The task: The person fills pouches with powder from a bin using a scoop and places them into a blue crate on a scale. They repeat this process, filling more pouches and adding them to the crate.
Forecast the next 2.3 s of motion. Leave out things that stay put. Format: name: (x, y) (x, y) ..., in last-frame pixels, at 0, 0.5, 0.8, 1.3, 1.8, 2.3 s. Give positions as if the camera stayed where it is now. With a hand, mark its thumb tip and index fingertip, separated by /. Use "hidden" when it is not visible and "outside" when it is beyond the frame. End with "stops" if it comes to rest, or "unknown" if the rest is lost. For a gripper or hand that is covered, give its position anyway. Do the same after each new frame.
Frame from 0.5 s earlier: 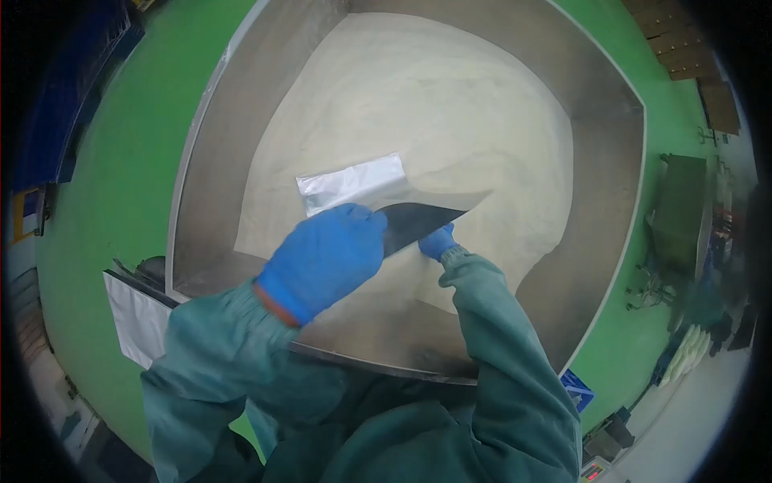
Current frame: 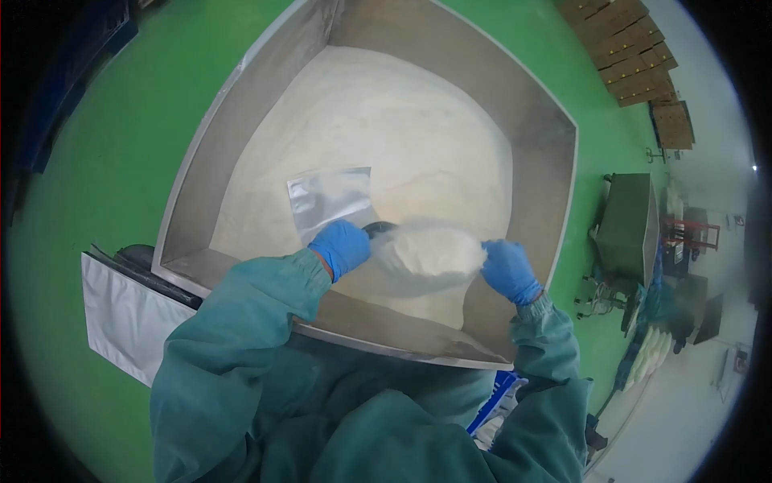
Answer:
silver foil pouch: (376, 239) (371, 216) (373, 212) (371, 217) (375, 225) (377, 222)
metal scoop: (428, 255) (460, 161) (410, 228) (391, 281) (412, 200) (382, 283)
left hand: (353, 248)/(349, 242) (345, 230)/(344, 225) (344, 223)/(346, 211) (343, 231)/(341, 227) (342, 239)/(341, 239) (347, 239)/(346, 232)
right hand: (482, 259)/(481, 254) (507, 186)/(494, 154) (409, 246)/(405, 240) (436, 286)/(436, 285) (466, 206)/(437, 176) (402, 277)/(395, 266)

